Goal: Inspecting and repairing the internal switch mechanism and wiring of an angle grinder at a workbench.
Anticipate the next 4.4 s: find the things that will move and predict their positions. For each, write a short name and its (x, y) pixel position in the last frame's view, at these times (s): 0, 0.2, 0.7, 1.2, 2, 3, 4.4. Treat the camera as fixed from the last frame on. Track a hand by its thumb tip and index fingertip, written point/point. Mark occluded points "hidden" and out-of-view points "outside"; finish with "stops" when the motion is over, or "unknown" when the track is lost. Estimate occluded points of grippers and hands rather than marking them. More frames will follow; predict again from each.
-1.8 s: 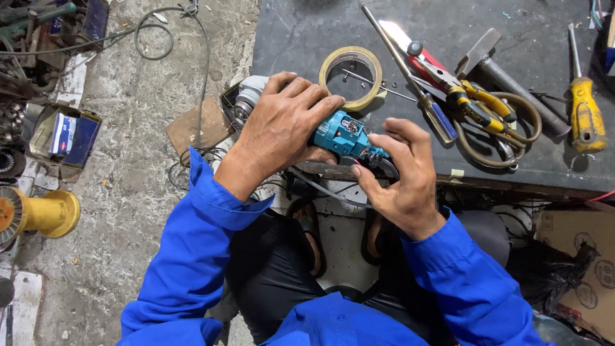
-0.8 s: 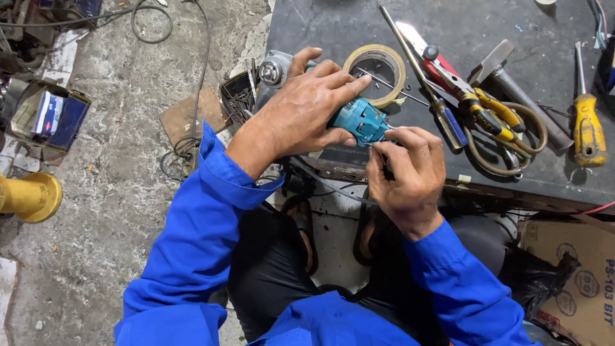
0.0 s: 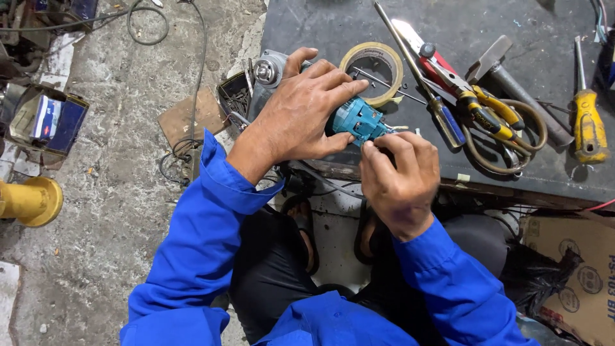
right hand: (367, 141)/(367, 146) (371, 149)/(367, 146) (373, 142)/(375, 152) (370, 154)/(370, 152) (375, 165)/(407, 138) (382, 158)/(386, 159) (385, 156)/(391, 160)

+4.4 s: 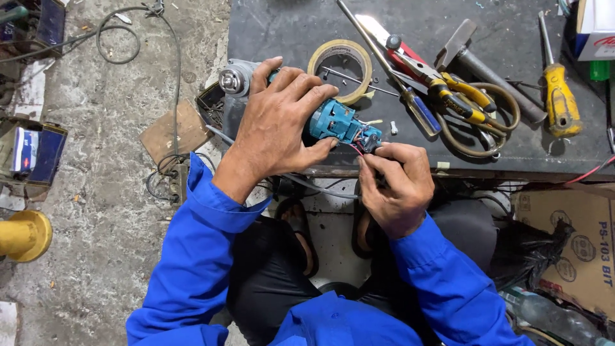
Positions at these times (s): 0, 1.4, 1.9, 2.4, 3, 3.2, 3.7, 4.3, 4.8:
left hand: (337, 142)/(333, 92) (334, 143)/(331, 92) (336, 141)/(331, 93) (336, 142)/(331, 93) (338, 141)/(331, 92) (333, 142)/(333, 84) (326, 136)/(333, 85) (331, 139)/(331, 90) (331, 138)/(335, 90)
right hand: (361, 154)/(366, 157) (354, 141)/(356, 149) (363, 156)/(362, 148) (364, 143)/(352, 138) (353, 136)/(352, 135) (351, 135)/(350, 132) (339, 141)/(349, 134) (345, 142)/(352, 133) (343, 135)/(346, 136)

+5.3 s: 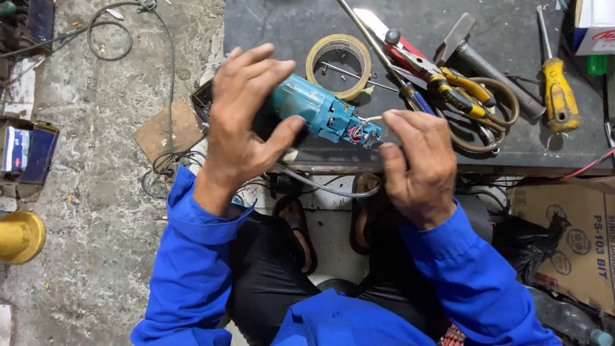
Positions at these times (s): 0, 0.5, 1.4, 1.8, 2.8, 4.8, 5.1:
grey power cord with plug: (307, 182) (307, 182) (307, 182) (307, 182) (292, 281) (305, 206) (457, 259)
left hand: (302, 116)/(290, 66) (218, 134)/(199, 119) (260, 185)/(251, 161) (261, 176)/(266, 180) (262, 231)/(279, 225) unknown
right hand: (387, 143)/(389, 115) (439, 154)/(437, 138) (381, 205)/(387, 196) (387, 196)/(392, 191) (368, 274)/(366, 267) (451, 209)/(455, 210) (467, 221)/(467, 207)

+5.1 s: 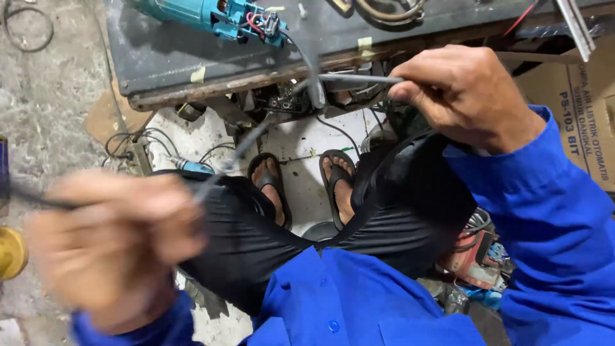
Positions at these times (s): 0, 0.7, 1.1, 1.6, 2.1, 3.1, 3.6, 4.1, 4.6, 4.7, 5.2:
grey power cord with plug: (322, 82) (420, 114) (383, 118) (375, 118) (385, 153) (407, 175) (399, 190) (371, 254) (368, 61) (362, 60) (180, 39)
grey vented grinder rear cover: hidden hidden hidden hidden hidden (523, 166) (426, 138) (502, 84) (437, 111) (431, 104) (335, 132)
left hand: (148, 257)/(167, 203) (348, 137)/(346, 136) (310, 122)/(317, 132) (345, 116)/(348, 125) (375, 132)/(366, 138) (322, 203)/(382, 127) (377, 218)/(381, 218) (296, 127)/(359, 165) (395, 77)/(401, 46) (399, 52)/(412, 23) (179, 2)/(222, 11)
right hand: (391, 93)/(393, 81) (408, 130)/(407, 116) (458, 89)/(456, 88) (510, 99)/(506, 93) (447, 153)/(449, 157) (532, 235)/(534, 174) (436, 113)/(460, 104) (534, 124)/(493, 108) (393, 172)/(395, 155) (391, 157)/(379, 142) (356, 203)/(332, 174)

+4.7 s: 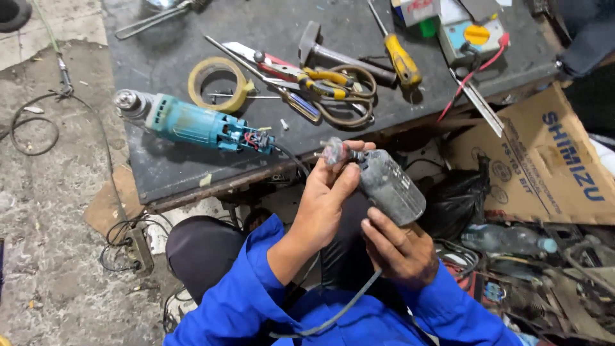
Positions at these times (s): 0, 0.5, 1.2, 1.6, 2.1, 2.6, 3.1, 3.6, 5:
grey power cord with plug: (335, 152) (202, 147) (209, 202) (217, 197) (229, 195) (237, 191) (263, 187) (265, 186) (219, 199)
grey vented grinder rear cover: (392, 187) (317, 225) (300, 241) stops
multimeter with yellow dial and leads: (471, 34) (471, 34) (463, 26) (529, 7) (469, 134) (436, 91) (417, 52) (426, 54) (426, 54)
long metal utility knife: (480, 104) (480, 104) (480, 104) (480, 104) (480, 104) (480, 104) (480, 104) (474, 84) (294, 194)
left hand: (359, 163)/(365, 140) (205, 160)/(233, 156) (213, 207)/(238, 202) (224, 206)/(246, 200) (236, 203)/(258, 199) (245, 200)/(264, 195) (269, 194)/(288, 191) (271, 192)/(289, 190) (255, 178)/(252, 196)
right hand: (370, 233)/(358, 223) (348, 276)/(325, 253) (440, 50)/outside (501, 28)/outside (490, 164)/(467, 96) (432, 118)/(445, 65) (404, 77)/(435, 32) (477, 86)/(483, 64) (297, 212)/(297, 177)

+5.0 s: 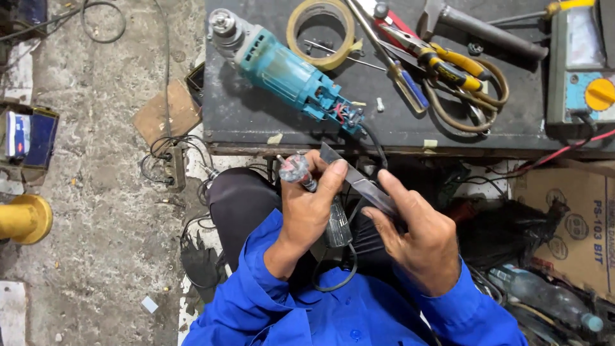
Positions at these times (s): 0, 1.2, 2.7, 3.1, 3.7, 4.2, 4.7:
grey power cord with plug: (295, 170) (302, 181) (299, 177) (304, 178) (299, 185) (304, 199) (324, 206)
long metal utility knife: (363, 185) (362, 191) (363, 188) (369, 189) outside outside outside
left hand: (341, 162)/(329, 179) (359, 173)/(355, 172) (358, 169)/(350, 185) (364, 171)/(356, 186) (316, 193)/(323, 179) (342, 190)/(340, 196) (357, 193)/(363, 210)
right hand: (370, 211)/(387, 176) (371, 203)/(370, 221) (376, 214)/(370, 198) (377, 216)/(379, 196) outside outside (479, 178)/(490, 167)

